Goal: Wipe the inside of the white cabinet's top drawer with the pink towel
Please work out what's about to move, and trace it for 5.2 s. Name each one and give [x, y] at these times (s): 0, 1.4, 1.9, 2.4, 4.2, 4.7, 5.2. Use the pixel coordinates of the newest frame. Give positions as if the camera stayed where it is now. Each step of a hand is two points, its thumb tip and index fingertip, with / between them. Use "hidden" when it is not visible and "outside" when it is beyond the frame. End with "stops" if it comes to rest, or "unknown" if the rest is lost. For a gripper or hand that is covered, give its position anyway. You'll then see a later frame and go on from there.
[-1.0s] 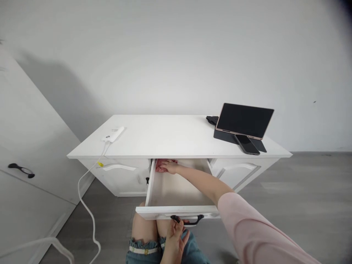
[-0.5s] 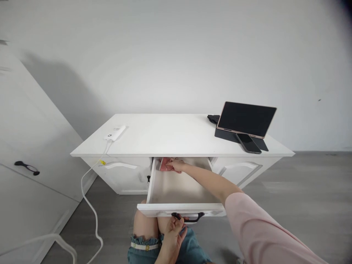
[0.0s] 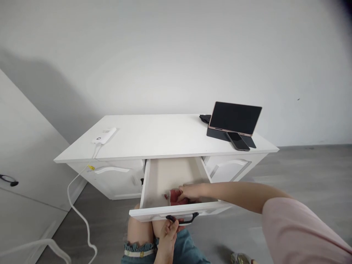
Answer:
pink towel with white trim: [176, 197] [186, 180] [177, 198] [158, 192] [197, 174] [176, 184] [166, 175]
white drawer with black handle: [179, 212] [180, 211] [179, 212] hidden [177, 175] stops
right hand: [180, 202]/[180, 200] [191, 181]/[186, 177] [179, 202]/[175, 201] [168, 191]/[156, 191] [199, 181]/[198, 173] [167, 186]/[164, 185] [166, 173]/[161, 170]

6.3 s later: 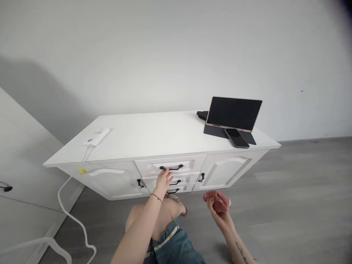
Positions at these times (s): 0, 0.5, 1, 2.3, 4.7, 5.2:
pink towel with white trim: [218, 200] [209, 214] [207, 244] [197, 253] [211, 185] [196, 196]
white drawer with black handle: [174, 180] [174, 180] [174, 180] [174, 180] [174, 207] [175, 224]
left hand: [170, 167]/[167, 171] [183, 195]/[182, 195] [207, 258]/[199, 234] outside/[182, 238] [173, 210]/[170, 207] [174, 227]/[170, 224]
right hand: [216, 200]/[214, 197] [211, 213]/[202, 209] [213, 245]/[205, 233] [216, 255]/[206, 251] [220, 186]/[219, 184] [205, 189]/[202, 189]

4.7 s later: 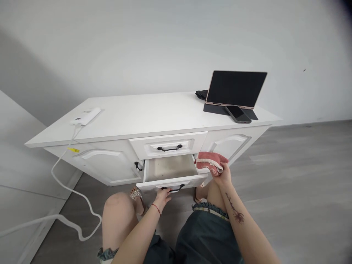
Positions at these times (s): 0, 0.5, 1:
pink towel with white trim: [210, 162] [195, 174] [158, 178]
white drawer with black handle: [173, 185] [174, 199] [173, 200]
left hand: [172, 189]/[168, 186] [173, 203]/[169, 201] [174, 203]/[169, 203]
right hand: [218, 163]/[218, 161] [204, 166]/[201, 167] [170, 182]/[162, 179]

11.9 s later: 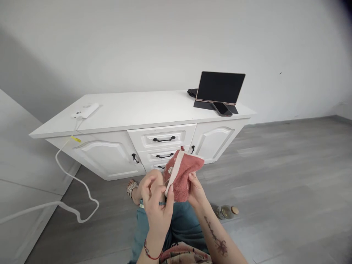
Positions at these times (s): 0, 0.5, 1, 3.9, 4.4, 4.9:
pink towel with white trim: [181, 173] [181, 180] [175, 186] hidden [155, 140] [175, 158]
white drawer with black handle: [163, 137] [163, 137] [163, 137] [168, 171] stops
left hand: [171, 188]/[168, 193] [176, 190]/[171, 200] [168, 173]/[164, 166] [163, 175]/[160, 180] stops

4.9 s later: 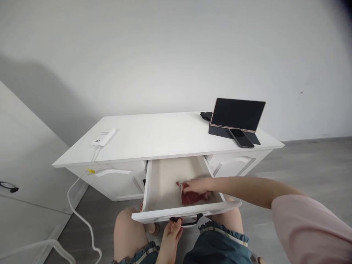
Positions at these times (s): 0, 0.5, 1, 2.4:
pink towel with white trim: [191, 194] [190, 187] [190, 181] [191, 174]
white drawer with black handle: [185, 213] [184, 212] [185, 214] [183, 194]
left hand: [180, 219]/[175, 227] [179, 219]/[176, 225] [179, 219]/[175, 227] [177, 188]/[176, 191]

